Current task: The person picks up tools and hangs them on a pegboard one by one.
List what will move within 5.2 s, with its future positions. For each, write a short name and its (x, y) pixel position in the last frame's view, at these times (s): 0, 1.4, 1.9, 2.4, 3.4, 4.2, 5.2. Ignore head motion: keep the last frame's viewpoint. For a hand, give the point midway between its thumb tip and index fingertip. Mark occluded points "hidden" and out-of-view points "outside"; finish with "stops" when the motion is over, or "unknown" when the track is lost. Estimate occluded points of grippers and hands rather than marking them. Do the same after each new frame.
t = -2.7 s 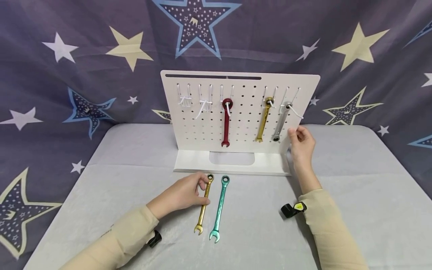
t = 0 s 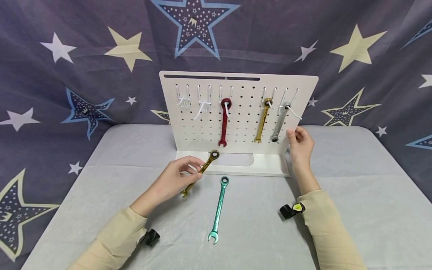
gold ratchet wrench: (200, 173) (193, 140) (198, 129) (201, 125) (206, 122) stops
green ratchet wrench: (219, 209) (219, 209) (219, 209) (219, 209) (219, 209) (219, 210) (208, 200)
left hand: (200, 170) (190, 138) (194, 126) (197, 123) (209, 161) (218, 194) (212, 197)

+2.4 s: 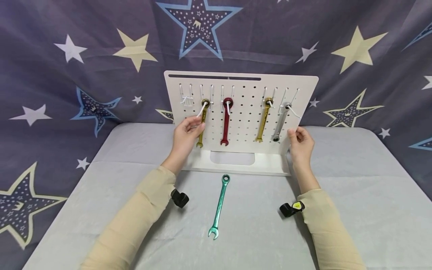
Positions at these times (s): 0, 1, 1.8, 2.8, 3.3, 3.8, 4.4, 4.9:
green ratchet wrench: (220, 205) (220, 205) (220, 206) (209, 197) (204, 180) (189, 156) (182, 131) (183, 125)
left hand: (199, 121) (210, 159) (219, 191) (213, 194) (210, 174) (191, 148) (183, 123) (183, 118)

